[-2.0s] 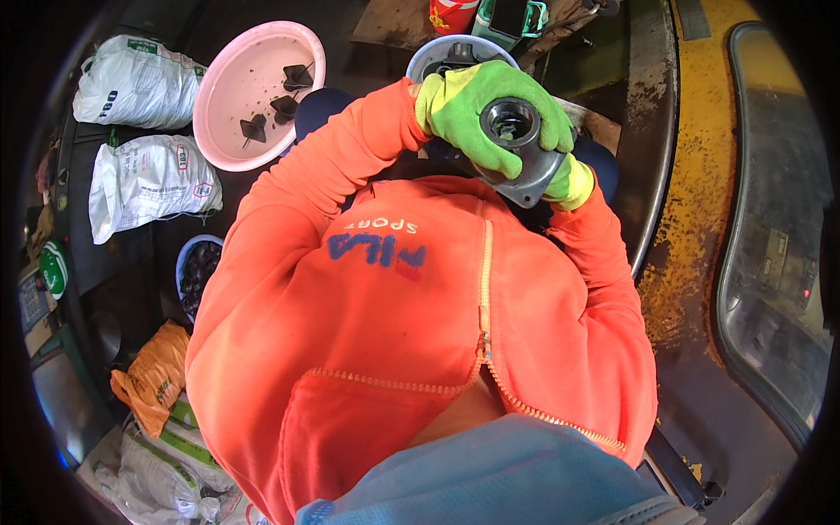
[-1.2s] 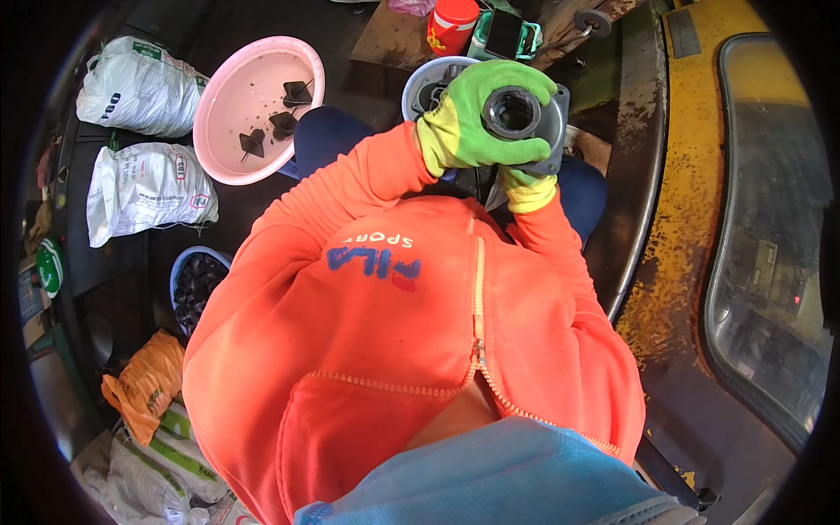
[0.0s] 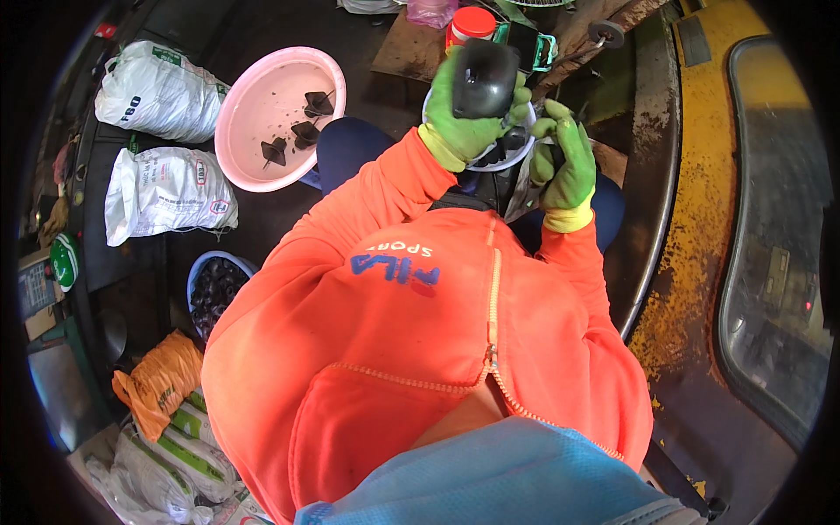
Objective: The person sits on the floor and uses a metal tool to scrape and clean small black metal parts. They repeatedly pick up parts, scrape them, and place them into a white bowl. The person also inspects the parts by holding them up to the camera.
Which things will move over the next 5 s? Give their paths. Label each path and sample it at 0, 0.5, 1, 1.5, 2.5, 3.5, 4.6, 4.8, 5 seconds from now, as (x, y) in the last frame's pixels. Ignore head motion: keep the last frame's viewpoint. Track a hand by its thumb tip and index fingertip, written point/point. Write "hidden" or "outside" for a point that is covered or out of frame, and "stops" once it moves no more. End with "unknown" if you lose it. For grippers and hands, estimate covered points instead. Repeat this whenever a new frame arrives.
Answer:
black horn-shaped part with square flange: (483, 79) (498, 115) (476, 122) (477, 120) (494, 101) (476, 114) (484, 102) (487, 98) (491, 106)
thin metal scraping tool: (577, 118) (553, 112) (527, 127) (515, 129) (516, 123) hidden (505, 133) (506, 127) (515, 132)
left hand: (510, 91)/(513, 73) (456, 78)/(517, 84) (463, 78)/(497, 87) (467, 86)/(505, 77) (493, 122)/(502, 65) (466, 86)/(508, 83) (475, 128)/(497, 51) (489, 131)/(503, 45) (494, 136)/(501, 50)
right hand: (564, 121)/(544, 107) (533, 124)/(520, 106) (539, 139)/(532, 120) (522, 142)/(518, 121) (519, 148)/(496, 157) (540, 115)/(532, 102) (509, 146)/(500, 126) (512, 144)/(493, 135) (521, 142)/(495, 157)

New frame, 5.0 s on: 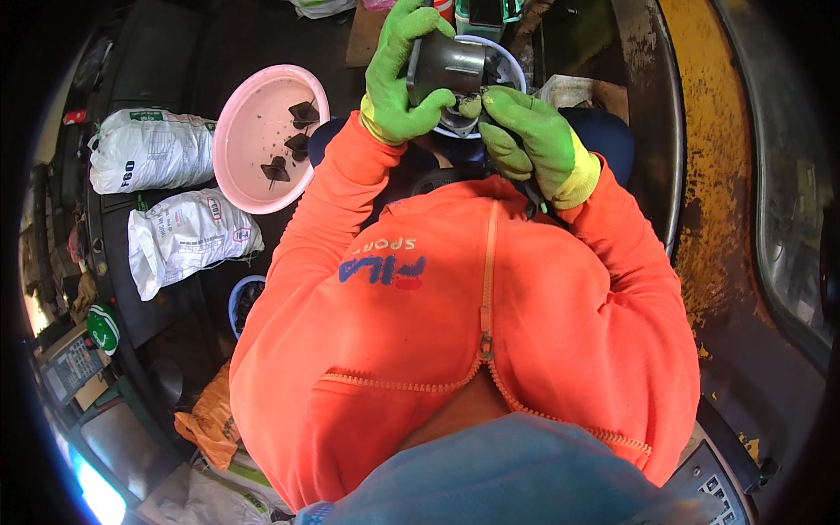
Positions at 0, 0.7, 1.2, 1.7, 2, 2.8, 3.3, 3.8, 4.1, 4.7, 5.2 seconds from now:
black horn-shaped part with square flange: (444, 70) (256, 182) hidden hidden hidden hidden hidden hidden hidden hidden hidden
black horn-shaped part with square flange: (454, 112) (454, 112) (454, 112) (454, 112) (454, 112) (473, 72) (499, 71) (493, 81) (485, 112) (499, 77) (493, 106)
thin metal scraping tool: (483, 89) (489, 70) (498, 69) (506, 67) (536, 41) hidden hidden hidden hidden hidden hidden
left hand: (459, 100)/(432, 10) (236, 205)/(232, 193) (337, 291)/(337, 299) (282, 265)/(282, 262) (286, 145)/(285, 122) (479, 75)/(454, 48) (520, 77)/(489, 45) (508, 91)/(503, 57) (491, 139)/(516, 105) (520, 96)/(494, 48) (500, 121)/(509, 84)
right hand: (493, 98)/(470, 120) (485, 80)/(496, 66) (500, 79)/(504, 74) (504, 72)/(506, 73) (538, 50)/(529, 42) (500, 94)/(487, 82) (467, 83)/(469, 61) (462, 110)/(463, 76) (471, 136)/(457, 100) (463, 86)/(466, 58) (472, 138)/(461, 92)

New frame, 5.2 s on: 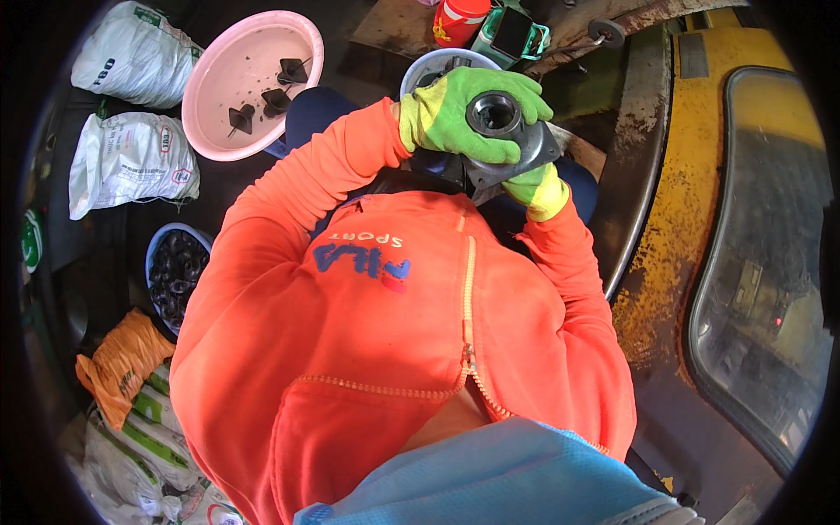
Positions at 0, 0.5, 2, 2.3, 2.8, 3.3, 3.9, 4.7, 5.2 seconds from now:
black horn-shaped part with square flange: (505, 134) (481, 162) (505, 127) (500, 116) (515, 125) (502, 141) (514, 113) (514, 136) (486, 170)
left hand: (507, 149)/(530, 121) (462, 185)/(520, 174) (516, 147)/(533, 117) (512, 138)/(531, 109) (529, 141)/(539, 102) (513, 164)/(537, 131) (498, 147)/(552, 97) (521, 163)/(546, 122) (466, 171)/(526, 154)
right hand: (467, 154)/(476, 108) (449, 184)/(451, 121) (463, 149)/(474, 102) (473, 129)/(481, 95) (474, 133)/(486, 92) (457, 181)/(472, 115) (481, 128)/(487, 85) (478, 146)/(486, 106) (493, 153)/(462, 176)

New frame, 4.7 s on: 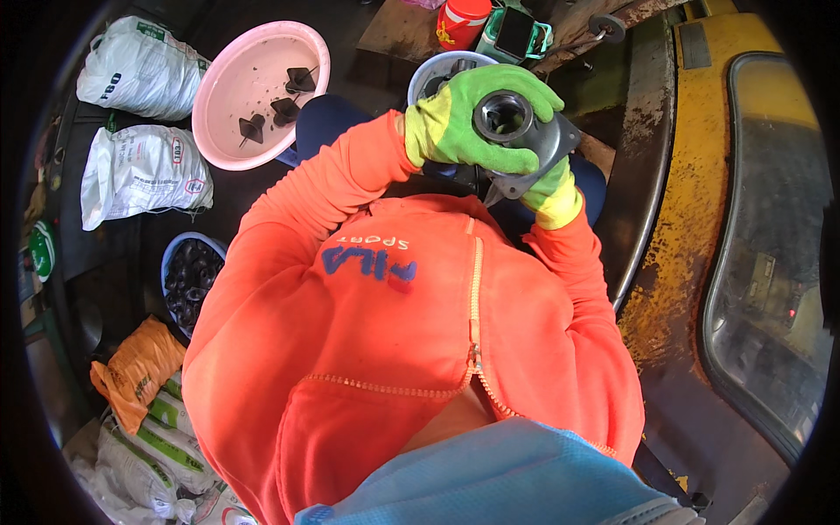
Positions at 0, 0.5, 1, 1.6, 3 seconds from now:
black horn-shaped part with square flange: (518, 135) (492, 171) (491, 86) (451, 106) (475, 77)
thin metal scraping tool: hidden hidden hidden (514, 97) (497, 107)
left hand: (527, 161)/(549, 119) (472, 172)/(531, 152) (494, 92)/(499, 57) (435, 58)/(486, 75) (489, 103)/(490, 15)
right hand: (485, 147)/(490, 107) (499, 153)/(470, 177) (542, 90)/(528, 75) (520, 108)/(515, 91) (501, 121)/(475, 132)

